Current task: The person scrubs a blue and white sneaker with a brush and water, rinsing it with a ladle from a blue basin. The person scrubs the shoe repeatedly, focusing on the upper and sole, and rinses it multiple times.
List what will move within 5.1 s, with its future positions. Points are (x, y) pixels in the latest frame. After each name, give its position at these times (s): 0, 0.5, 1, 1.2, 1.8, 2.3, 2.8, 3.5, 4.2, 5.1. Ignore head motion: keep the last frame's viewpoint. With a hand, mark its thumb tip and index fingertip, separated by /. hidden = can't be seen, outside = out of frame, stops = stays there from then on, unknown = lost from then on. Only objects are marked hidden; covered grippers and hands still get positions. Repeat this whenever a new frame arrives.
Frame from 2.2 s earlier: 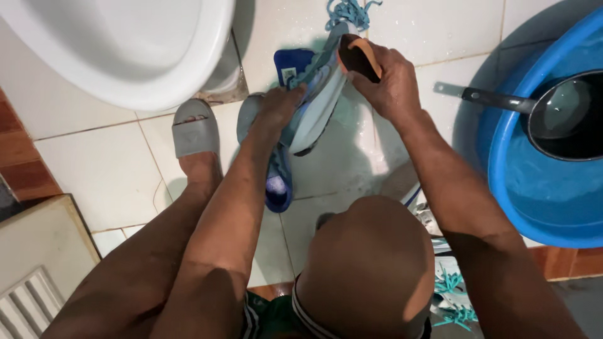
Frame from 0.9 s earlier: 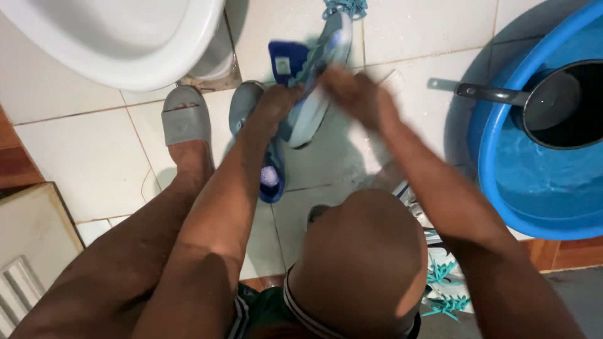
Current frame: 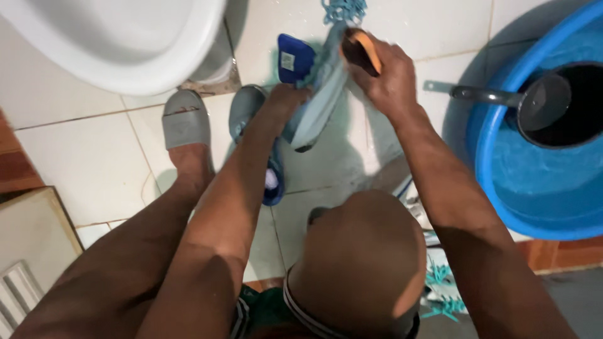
blue and white sneaker: (319, 89) (319, 88) (316, 93) (314, 92) (319, 89) (323, 89) (321, 89) (325, 85) (337, 86) (343, 73)
orange scrub brush: (362, 52) (358, 26) (347, 36) (334, 83) (349, 21) (356, 19) (352, 24) (320, 124) (325, 142) (387, 66)
left hand: (309, 89)/(303, 100) (317, 109)/(299, 90) (318, 113)/(298, 111) (320, 115)/(301, 112) (321, 119)/(299, 108) (323, 122)/(299, 110) (323, 120)/(300, 106) (304, 92)/(301, 104) (317, 99)/(314, 103) (341, 84)/(347, 56)
right hand: (346, 79)/(356, 58) (342, 46)/(351, 23) (334, 60)/(343, 45) (332, 88)/(339, 60) (338, 37)/(346, 22) (343, 34)/(349, 31) (342, 44)/(346, 29) (322, 129)/(326, 111) (328, 151)/(323, 124) (373, 91)/(382, 62)

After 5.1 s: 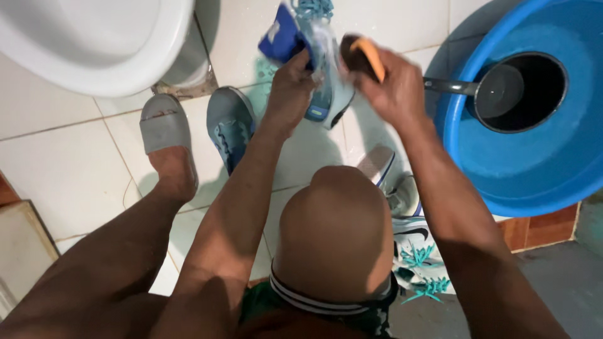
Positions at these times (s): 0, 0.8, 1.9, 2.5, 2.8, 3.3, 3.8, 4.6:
blue and white sneaker: (322, 66) (328, 65) (325, 90) (324, 92) (326, 95) (321, 100) (325, 108) (326, 105)
orange scrub brush: (364, 58) (361, 59) (345, 117) (340, 118) (335, 120) (331, 139) (344, 111) (347, 146)
left hand: (321, 77)/(325, 49) (317, 51)/(321, 53) (295, 56)/(316, 67) (302, 59)/(322, 79) (303, 56)/(315, 84) (300, 51)/(313, 82) (319, 69)/(317, 95) (325, 72)/(319, 96)
right hand: (352, 82)/(359, 55) (354, 73)/(368, 43) (332, 124)/(349, 91) (331, 123)/(346, 90) (324, 130)/(337, 97) (326, 147)/(336, 116) (336, 124)/(345, 101) (340, 159)/(349, 132)

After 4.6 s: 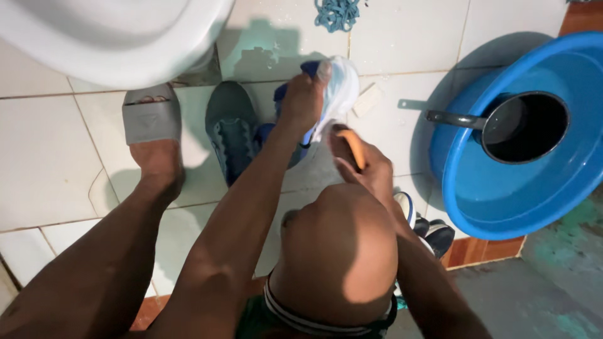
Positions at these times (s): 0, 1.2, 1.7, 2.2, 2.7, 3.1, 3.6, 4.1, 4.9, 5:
blue and white sneaker: (326, 102) (310, 92) (312, 92) (311, 94) (315, 87) (311, 98) (314, 96) (321, 92) (309, 108) (303, 120)
orange scrub brush: (348, 147) (330, 90) (346, 45) (336, 66) (320, 104) (331, 88) (339, 58) (325, 112) (357, 63) (334, 92)
left hand: (331, 67)/(319, 91) (306, 100)/(296, 100) (311, 103)/(299, 102) (308, 104)/(297, 104) (309, 105)/(296, 101) (306, 103)/(301, 101) (316, 111)/(297, 105) (312, 111)/(297, 109) (302, 125)/(292, 114) (298, 126)/(293, 117)
right hand: (341, 160)/(351, 133) (324, 103)/(339, 75) (333, 69)/(345, 47) (328, 80)/(342, 63) (320, 107)/(330, 83) (321, 106)/(337, 91) (329, 85)/(343, 64) (325, 114)/(338, 93) (340, 79)/(359, 53) (327, 114)/(343, 83)

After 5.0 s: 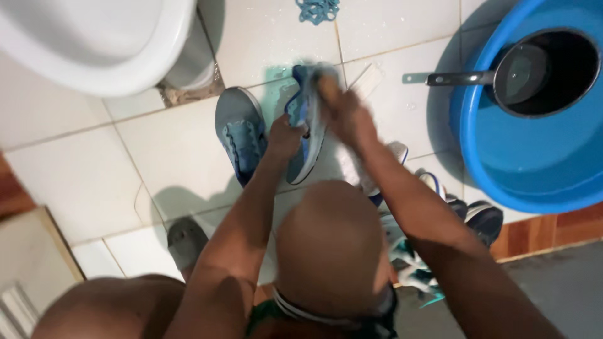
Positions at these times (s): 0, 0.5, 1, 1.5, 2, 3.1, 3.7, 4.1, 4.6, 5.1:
blue and white sneaker: (307, 122) (322, 121) (318, 134) (315, 141) (309, 147) (309, 153) (314, 146) (310, 150) (312, 152) (310, 158)
orange scrub brush: (326, 90) (314, 134) (332, 91) (324, 126) (333, 111) (347, 119) (313, 161) (314, 157) (311, 166) (331, 144)
left hand: (303, 129)/(298, 121) (307, 135)/(306, 126) (314, 136)/(309, 127) (317, 127)/(319, 122) (312, 129)/(314, 128) (316, 127)/(316, 135) (321, 126)/(318, 138) (318, 125)/(320, 135) (318, 129)/(313, 140) (317, 132)/(317, 142)
right hand: (322, 112)/(333, 81) (312, 138)/(317, 108) (320, 107)/(336, 82) (310, 132)/(327, 114) (315, 120)/(338, 111) (326, 130)/(349, 123) (300, 162)/(326, 149) (310, 155)/(328, 148) (303, 161)/(325, 150) (320, 151)/(344, 137)

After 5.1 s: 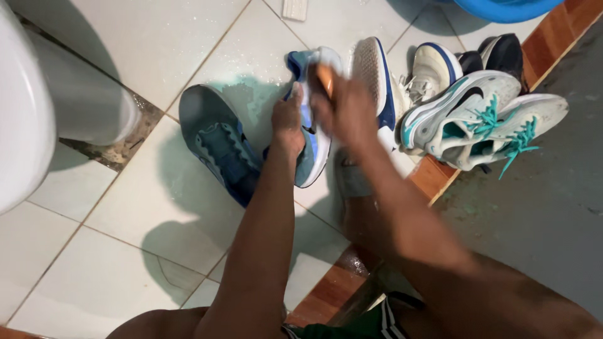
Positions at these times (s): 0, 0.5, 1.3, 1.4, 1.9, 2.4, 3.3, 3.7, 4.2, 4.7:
blue and white sneaker: (310, 115) (309, 113) (309, 117) (307, 110) (307, 111) (314, 116) (284, 57) (283, 74) (283, 80) (294, 87)
orange scrub brush: (323, 81) (320, 95) (324, 57) (314, 111) (319, 115) (348, 47) (300, 131) (298, 66) (301, 25) (340, 123)
left hand: (298, 84)/(304, 95) (296, 80)/(305, 89) (298, 84)/(301, 95) (294, 81)/(303, 90) (293, 85)/(300, 95) (315, 115)/(313, 101) (265, 62)/(273, 86) (270, 62)/(279, 85) (275, 62)/(279, 85) (295, 102)/(279, 103)
right hand: (318, 97)/(330, 64) (312, 101)/(327, 69) (317, 80)/(329, 53) (310, 113)/(320, 85) (310, 126)/(322, 95) (346, 42)/(346, 34) (297, 144)/(304, 111) (288, 80)/(302, 58) (295, 44)/(303, 28) (336, 124)/(338, 111)

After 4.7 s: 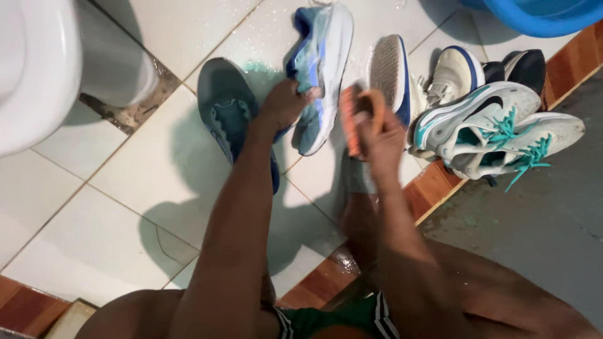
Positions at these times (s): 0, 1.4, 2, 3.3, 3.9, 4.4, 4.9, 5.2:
blue and white sneaker: (318, 75) (307, 67) (310, 76) (315, 81) (278, 63) (270, 51) (232, 28) (194, 37)
orange scrub brush: (361, 118) (317, 104) (329, 73) (353, 28) (399, 30) (377, 40) outside outside
left hand: (317, 91)/(300, 90) (290, 66)/(293, 86) (311, 87)/(303, 90) (331, 107)/(314, 73) (299, 90)/(282, 43) (295, 61)/(261, 28) (273, 32)/(270, 35) (245, 31)/(233, 5)
right hand: (356, 117)/(360, 105) (309, 110)/(317, 96) (312, 77)/(327, 65) (366, 0)/(366, 20) (407, 6)/(413, 29) (393, 30)/(373, 21) outside outside

